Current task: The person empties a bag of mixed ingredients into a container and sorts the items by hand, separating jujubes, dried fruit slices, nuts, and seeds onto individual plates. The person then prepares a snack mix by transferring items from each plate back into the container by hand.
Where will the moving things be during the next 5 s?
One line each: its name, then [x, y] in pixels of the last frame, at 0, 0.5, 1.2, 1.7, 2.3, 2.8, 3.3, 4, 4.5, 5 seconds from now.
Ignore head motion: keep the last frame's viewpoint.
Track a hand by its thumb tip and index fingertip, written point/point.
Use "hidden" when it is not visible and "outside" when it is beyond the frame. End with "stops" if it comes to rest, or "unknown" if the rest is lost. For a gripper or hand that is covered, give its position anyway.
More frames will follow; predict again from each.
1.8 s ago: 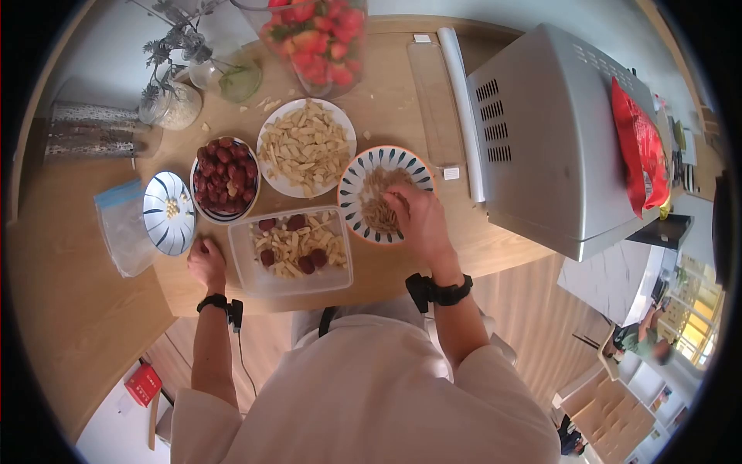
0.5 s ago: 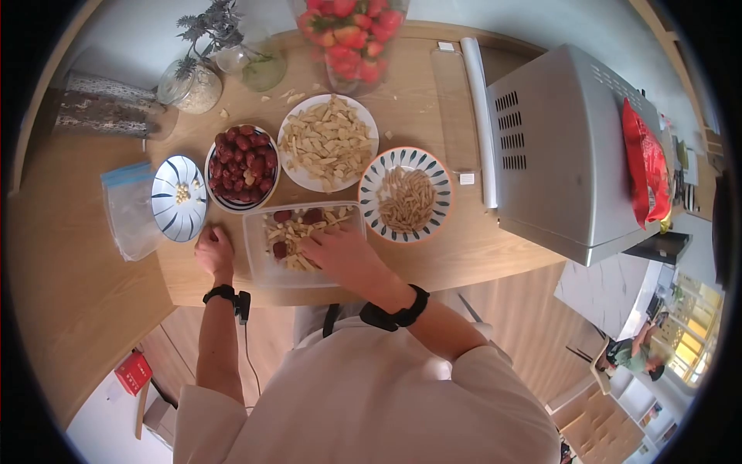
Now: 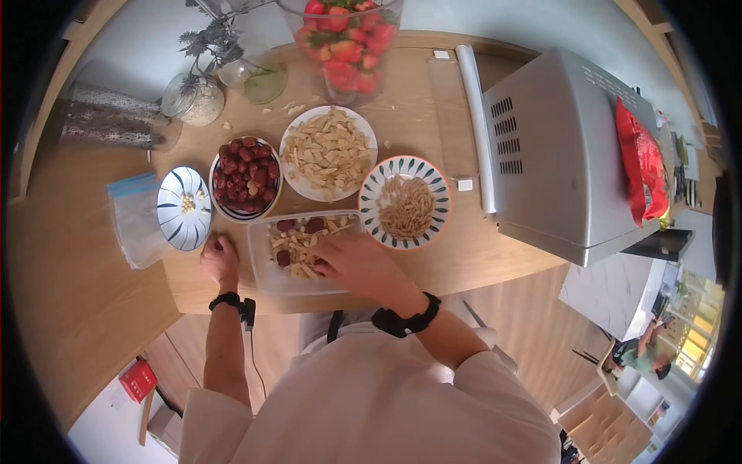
right hand: [322, 268]/[318, 254] [398, 223]/[397, 208] [397, 224]/[407, 182] [391, 229]/[395, 204] [394, 219]/[398, 212] [391, 226]/[397, 208] [393, 223]/[398, 215] [392, 223]/[398, 191] [392, 225]/[397, 209] [393, 219]/[398, 216]

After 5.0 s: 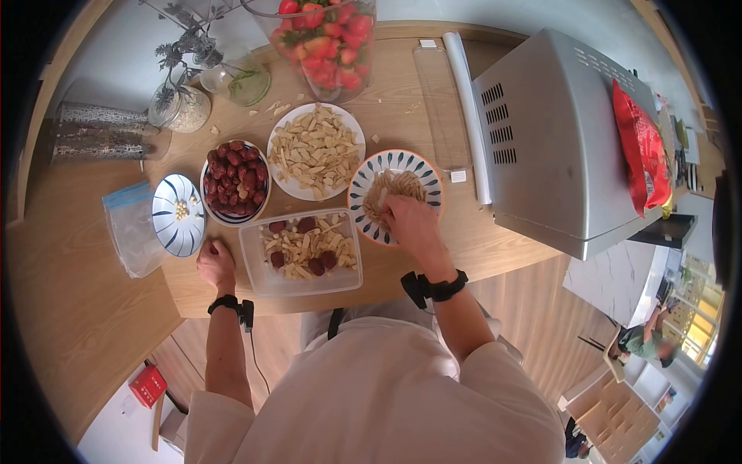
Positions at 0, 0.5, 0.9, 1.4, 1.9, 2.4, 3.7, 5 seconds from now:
pinch of thin tan dried strips: hidden hidden [386, 209] [385, 189] [310, 238] [289, 249] hidden hidden
right hand: [384, 215]/[389, 211] [386, 219]/[394, 201] [387, 212]/[390, 207] [388, 192]/[388, 182] [331, 240]/[313, 233] [306, 262]/[293, 254] [390, 223]/[399, 213] [300, 249]/[305, 247]

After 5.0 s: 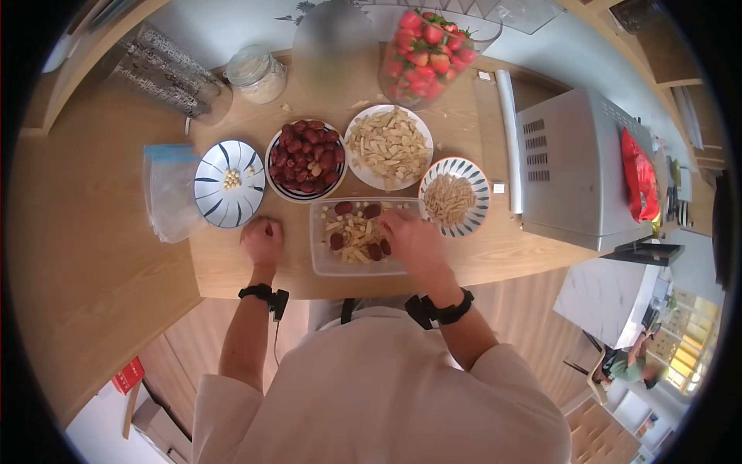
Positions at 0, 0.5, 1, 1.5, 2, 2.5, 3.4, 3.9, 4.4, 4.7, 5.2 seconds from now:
pinch of thin tan dried strips: hidden hidden hidden hidden hidden hidden hidden hidden [433, 203] [437, 205] [454, 193]
right hand: [384, 227]/[388, 225] [387, 236]/[387, 228] [453, 215]/[455, 206] [448, 212]/[450, 201] [442, 210]/[445, 208] [447, 203]/[448, 197] [389, 230]/[392, 220] [444, 206]/[455, 190] [431, 208]/[438, 199] [438, 206]/[441, 204] [452, 198]/[454, 194]

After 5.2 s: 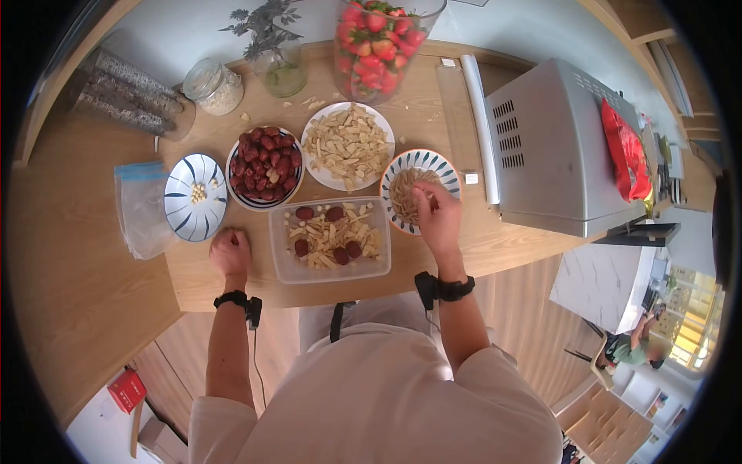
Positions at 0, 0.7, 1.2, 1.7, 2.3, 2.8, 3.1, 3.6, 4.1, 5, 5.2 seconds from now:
pinch of thin tan dried strips: [416, 187] [323, 243] hidden hidden hidden hidden hidden hidden hidden hidden hidden
pinch of thin tan dried strips: hidden hidden hidden hidden [410, 208] [418, 189] [371, 213] [327, 251] hidden hidden hidden
right hand: [414, 192]/[417, 188] [339, 250]/[329, 239] [357, 225]/[354, 212] [433, 197]/[443, 189] [411, 210]/[417, 209] [415, 191]/[418, 187] [379, 214]/[381, 207] [334, 253]/[332, 246] [404, 189]/[410, 179] [401, 204]/[405, 200] [404, 202]/[406, 200]

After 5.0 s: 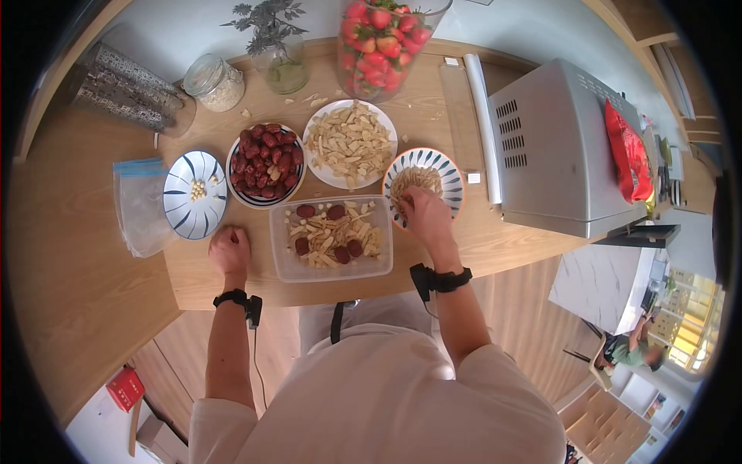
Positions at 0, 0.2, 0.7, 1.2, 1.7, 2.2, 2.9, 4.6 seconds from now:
pinch of thin tan dried strips: [401, 201] [405, 200] [389, 202] [331, 244] hidden hidden hidden hidden
right hand: [404, 203]/[407, 199] [406, 200]/[408, 199] [392, 205]/[394, 198] [340, 245]/[336, 239] [355, 232]/[350, 221] [340, 247]/[341, 236] [384, 153]/[394, 132] [375, 131]/[375, 128]

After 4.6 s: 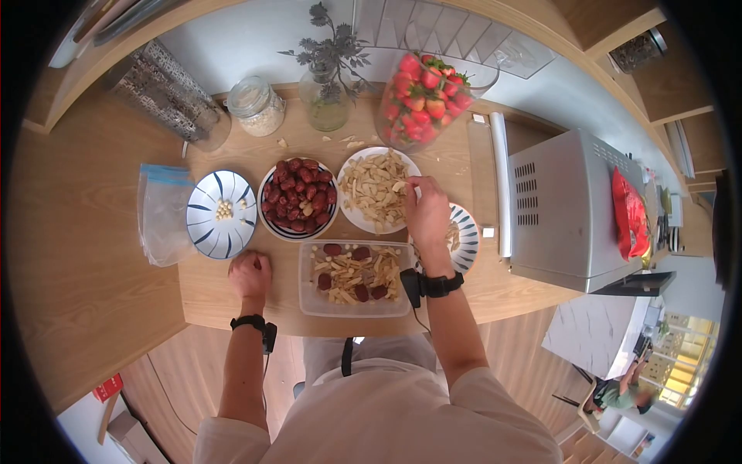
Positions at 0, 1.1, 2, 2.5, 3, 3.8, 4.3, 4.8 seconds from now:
clear rectangular plastic container: [356, 278] [356, 278] [353, 276] [315, 277] [321, 278] stops
small thin tan dried strip: [408, 181] [393, 259] hidden hidden hidden hidden hidden hidden
right hand: [411, 184]/[411, 181] [400, 267]/[399, 261] [387, 299]/[397, 283] [354, 291]/[367, 270] [427, 216]/[431, 203] [414, 202]/[420, 194] [407, 195]/[408, 193] [397, 196]/[409, 174]

